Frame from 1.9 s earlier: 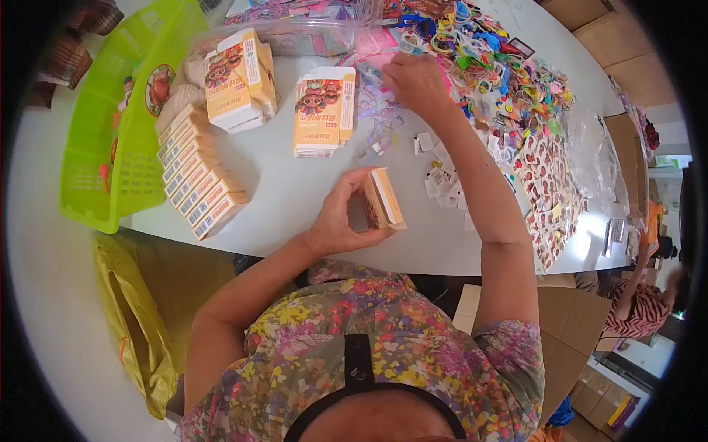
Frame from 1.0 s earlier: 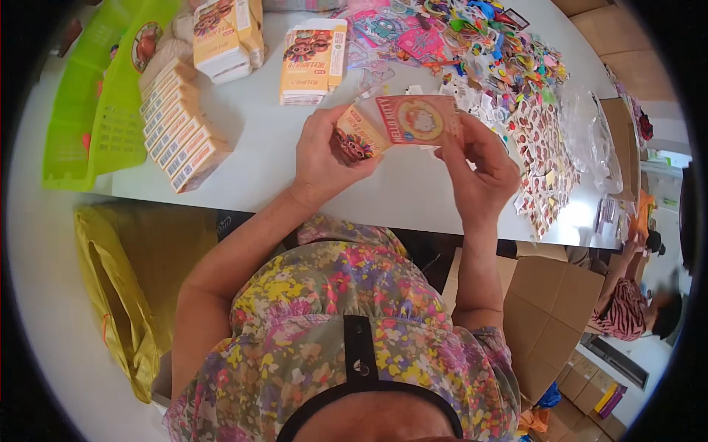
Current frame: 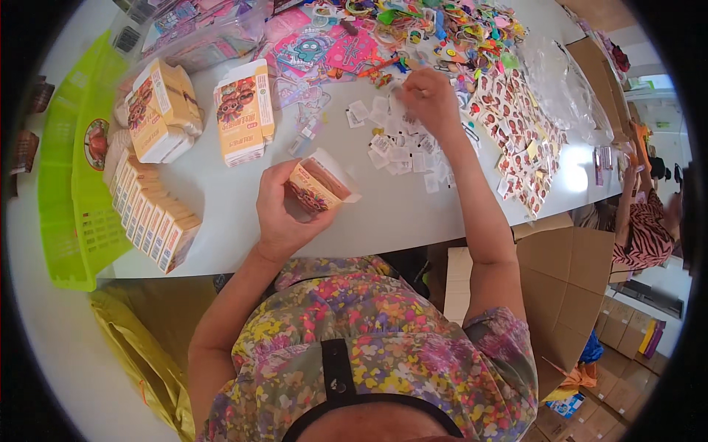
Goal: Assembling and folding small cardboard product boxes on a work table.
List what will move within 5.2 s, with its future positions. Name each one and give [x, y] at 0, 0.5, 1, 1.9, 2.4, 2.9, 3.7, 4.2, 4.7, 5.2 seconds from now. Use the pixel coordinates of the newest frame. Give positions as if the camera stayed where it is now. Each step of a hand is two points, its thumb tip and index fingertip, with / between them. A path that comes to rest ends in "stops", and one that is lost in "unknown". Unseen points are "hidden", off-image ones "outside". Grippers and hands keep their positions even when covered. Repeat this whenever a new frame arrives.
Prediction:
orange cartoon product box: [317, 188] [318, 180] [304, 193] [322, 187] [327, 180] [321, 184] [323, 180] [323, 177] [321, 164] [322, 170]
small white sachet: [400, 94] [331, 160] hidden hidden hidden hidden hidden hidden hidden hidden
small yellow-backed sticker: hidden hidden hidden [476, 92] [434, 121] [325, 166] hidden hidden hidden hidden
small trinket in clear wrapper: hidden hidden hidden hidden hidden hidden [353, 15] [342, 7] [323, 128] hidden
left hand: [331, 206]/[301, 164] [339, 195]/[305, 157] [330, 204]/[295, 165] [340, 208]/[309, 163] [344, 198]/[310, 162] [342, 197]/[306, 162] [339, 200]/[301, 156] [341, 196]/[301, 153] [345, 181]/[304, 142] [343, 185]/[303, 148]
right hand: [400, 92]/[403, 85] [341, 170]/[339, 165] [336, 183]/[338, 184] [476, 101]/[481, 93] [450, 120]/[444, 114] [354, 167]/[339, 156] [361, 20]/[358, 10] [341, 14]/outside [334, 126]/[316, 101] [378, 31]/[383, 17]

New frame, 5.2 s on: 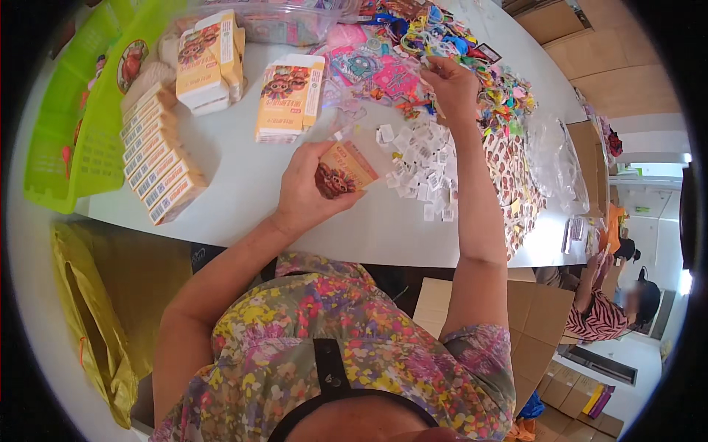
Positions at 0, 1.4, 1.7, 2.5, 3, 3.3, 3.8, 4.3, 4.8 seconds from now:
orange cartoon product box: [343, 172] [344, 169] [344, 168] [342, 169] [341, 167] [342, 160] [339, 211] [330, 241] [327, 241]
small dark trinket: [426, 66] [362, 151] [357, 144] [345, 141] hidden hidden hidden hidden hidden
left hand: [356, 192]/[333, 147] [357, 188]/[334, 145] [356, 188]/[333, 144] [357, 188]/[332, 142] [357, 187]/[332, 142] [359, 181]/[329, 136] [329, 217]/[321, 182] [325, 211]/[318, 202] [322, 220]/[318, 216]
right hand: [421, 70]/[429, 60] [370, 156]/[364, 139] [370, 144]/[367, 128] [357, 150]/[356, 136] [370, 157]/[369, 139] [364, 169]/[386, 129] [363, 201]/[369, 181] [354, 216]/[350, 210] [355, 223]/[351, 217]

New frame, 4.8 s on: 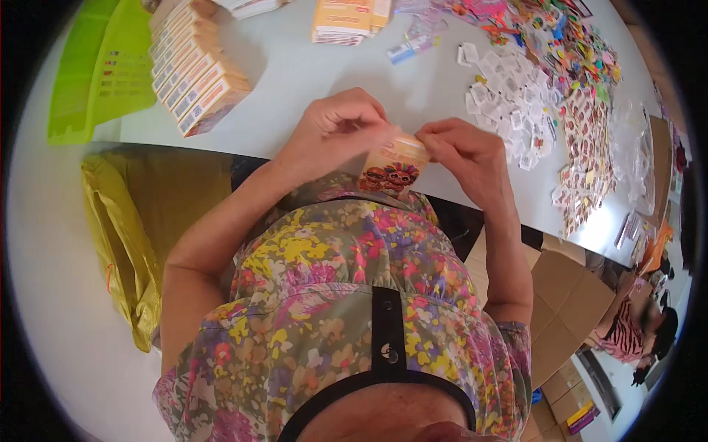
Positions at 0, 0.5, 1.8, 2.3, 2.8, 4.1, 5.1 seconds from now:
orange cartoon product box: [393, 166] [316, 130] [236, 121] stops
orange cartoon product box: [348, 15] [348, 15] [419, 79] [370, 136] [406, 143] [407, 178] [432, 110]
left hand: [389, 141]/[385, 135] [313, 139]/[302, 122] [398, 163]/[401, 119] [381, 178]/[425, 100] [401, 137]/[411, 123] [402, 139]/[401, 129] [436, 142]/[427, 61]
right hand: [427, 151]/[423, 144] [354, 128]/[349, 107] [450, 91]/[449, 76] [426, 132]/[428, 126] [427, 126]/[425, 123] [431, 149]/[428, 147] [493, 144]/[484, 140]

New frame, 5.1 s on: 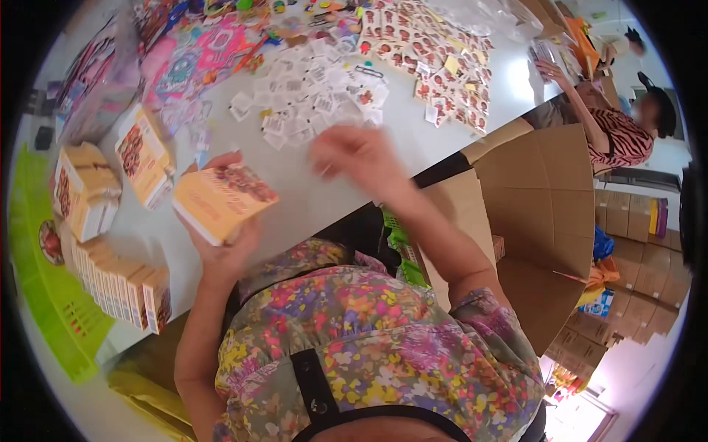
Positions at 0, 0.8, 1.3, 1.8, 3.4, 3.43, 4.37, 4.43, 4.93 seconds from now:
orange cartoon product box: [225, 199] [227, 182] [231, 177] [235, 180] [236, 180] [235, 181] [224, 170] [223, 170] [229, 177]
small sticker and white sachet: hidden [472, 57] [299, 47] [311, 44] hidden hidden hidden hidden hidden
purple and teal card packet: [179, 73] [179, 73] [179, 73] [179, 73] [191, 72] [184, 74] [188, 67] [194, 86] [218, 158]
left hand: [255, 211]/[204, 159] [251, 204]/[201, 160] [256, 201]/[205, 156] [254, 196]/[210, 153] [259, 190]/[208, 169] [259, 190]/[208, 168] [252, 179]/[200, 166] stops
right hand: [316, 150]/[311, 151] [470, 55]/[469, 57] [299, 72]/[296, 61] [315, 47]/[313, 44] [193, 83]/[201, 67] [195, 75]/[204, 63] [225, 38]/[226, 28] [228, 57]/[228, 46] [253, 133]/[243, 123]

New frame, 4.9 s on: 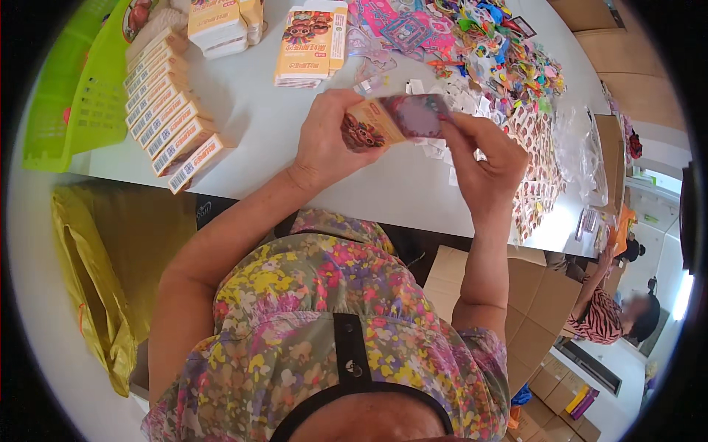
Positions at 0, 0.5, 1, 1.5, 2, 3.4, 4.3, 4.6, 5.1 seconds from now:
orange cartoon product box: [368, 126] [357, 130] [358, 140] [364, 139] [367, 141] [382, 121] [374, 121] stops
purple and teal card packet: [415, 115] [394, 116] [370, 132] [377, 133] [380, 134] [397, 113] hidden hidden hidden
green plastic toy: hidden hidden hidden [486, 23] [486, 20] [456, 63] [410, 113] [402, 113] [402, 107]
left hand: [379, 143]/[358, 98] [368, 150]/[352, 103] [361, 160]/[353, 106] [365, 160]/[359, 108] [368, 161]/[361, 111] [382, 146]/[368, 95] stops
right hand: [446, 125]/[449, 113] [404, 128]/[411, 120] [456, 62]/[448, 56] [487, 23]/[484, 17] [476, 21]/[483, 22] [447, 50]/[450, 64] [420, 97]/[411, 79] [419, 103]/[406, 84] [420, 102]/[414, 95]

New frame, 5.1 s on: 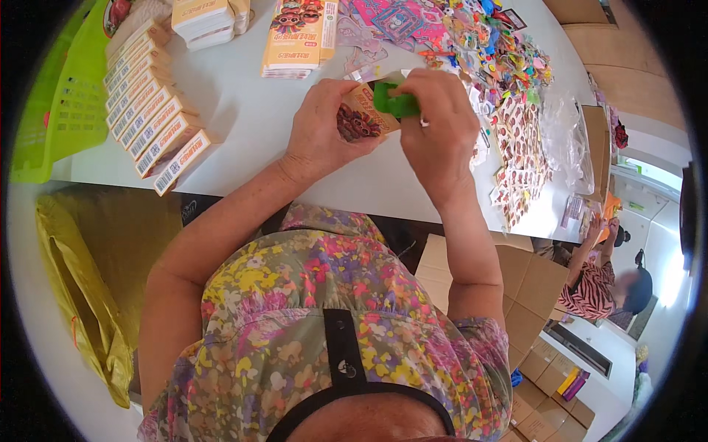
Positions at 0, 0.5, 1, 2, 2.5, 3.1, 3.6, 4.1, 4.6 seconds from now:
orange cartoon product box: [364, 114] [367, 112] [364, 113] [360, 116] [363, 114] [382, 158] [356, 177] [348, 190] [350, 194]
green plastic toy: [394, 101] [384, 96] [392, 100] [383, 110] hidden hidden hidden hidden hidden
left hand: [375, 137]/[355, 86] [375, 136]/[355, 85] [372, 137]/[355, 86] [372, 139]/[353, 89] [371, 134]/[353, 90] [358, 165]/[363, 117] [337, 189]/[346, 148] [343, 171]/[343, 156] [347, 170]/[349, 164]
right hand: [412, 96]/[407, 89] [402, 109]/[399, 93] [402, 105]/[401, 84] [401, 116]/[404, 110] [379, 124]/[389, 109] [404, 133]/[392, 125] [370, 179]/[387, 153] [383, 168]/[379, 160] [378, 181]/[373, 170]

